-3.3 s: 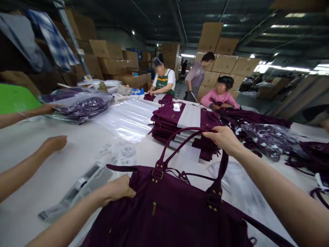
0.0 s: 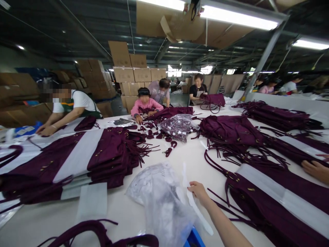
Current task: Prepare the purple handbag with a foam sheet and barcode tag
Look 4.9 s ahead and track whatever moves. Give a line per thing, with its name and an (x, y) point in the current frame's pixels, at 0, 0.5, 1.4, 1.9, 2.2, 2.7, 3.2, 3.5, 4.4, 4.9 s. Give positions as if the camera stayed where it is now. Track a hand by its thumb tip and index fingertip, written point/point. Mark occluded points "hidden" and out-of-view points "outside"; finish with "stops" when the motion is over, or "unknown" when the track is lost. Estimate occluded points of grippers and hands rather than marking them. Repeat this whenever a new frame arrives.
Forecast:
white plastic tie strip: (198, 211) (192, 193) outside outside outside outside outside outside outside (79, 221)
right hand: (188, 188)/(188, 188) (192, 169)/(193, 171) outside outside outside outside outside outside outside (1, 227)/(15, 229)

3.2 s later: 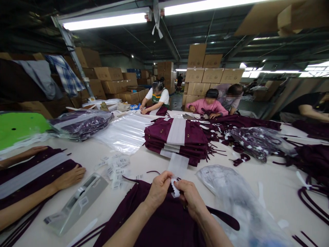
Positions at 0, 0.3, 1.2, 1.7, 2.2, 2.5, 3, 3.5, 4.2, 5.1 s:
purple handbag: (164, 225) (166, 200) (169, 187) (169, 205) (166, 220) (167, 234) outside outside (161, 238) (163, 227)
white plastic tie strip: (175, 187) (171, 189) (171, 183) (179, 172) (176, 160) (177, 150) stops
left hand: (170, 179)/(174, 180) (172, 182)/(173, 182) (172, 175)/(171, 180) (172, 183)/(175, 181) (169, 171)/(181, 163) (158, 173)/(167, 163) outside unknown
right hand: (175, 183)/(179, 190) (170, 183)/(175, 189) (175, 172)/(175, 174) (180, 153)/(180, 157) (179, 151)/(179, 155) (182, 161)/(183, 155) outside (178, 234)/(178, 223) (169, 223)/(173, 208) (169, 210)/(173, 199)

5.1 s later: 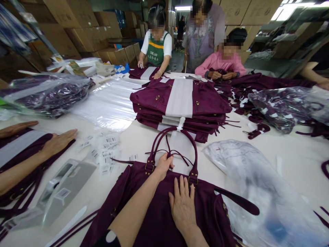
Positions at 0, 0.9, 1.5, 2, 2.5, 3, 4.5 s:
purple handbag: (164, 213) (163, 214) (167, 208) (166, 207) (168, 208) (166, 204) (159, 206)
left hand: (173, 157)/(172, 158) (161, 156)/(163, 157) (186, 173)/(184, 170) (175, 176)/(181, 172) (179, 174)/(183, 172) (180, 178)/(181, 177) (183, 170)/(185, 170)

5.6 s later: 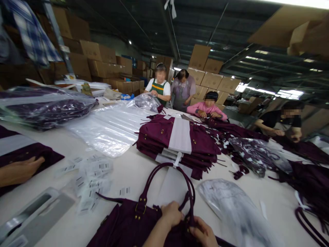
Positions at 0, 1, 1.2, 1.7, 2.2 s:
purple handbag: (149, 230) outside outside outside hidden
white foam sheet: (174, 187) (173, 185) (173, 184) (176, 175) outside
left hand: (181, 213)/(180, 210) (177, 221)/(178, 222) (180, 221)/(179, 222) (184, 221)/(179, 221) unknown

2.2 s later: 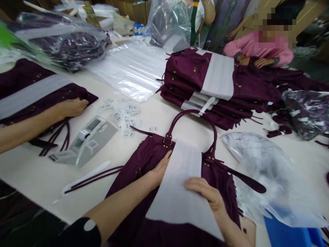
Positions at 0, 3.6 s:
white foam sheet: (182, 185) (181, 168)

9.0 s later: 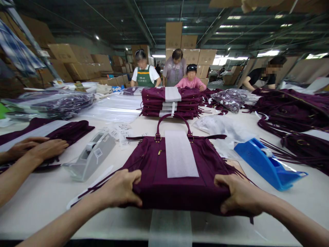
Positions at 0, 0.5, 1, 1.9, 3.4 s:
left hand: (138, 213)/(134, 195) (147, 183)/(146, 172) (149, 186)/(147, 175) (160, 185)/(158, 172) (157, 186)/(157, 187)
right hand: (222, 212)/(220, 198) (210, 194)/(203, 185) (197, 199)/(198, 183) (183, 189)/(188, 179) (195, 188)/(196, 196)

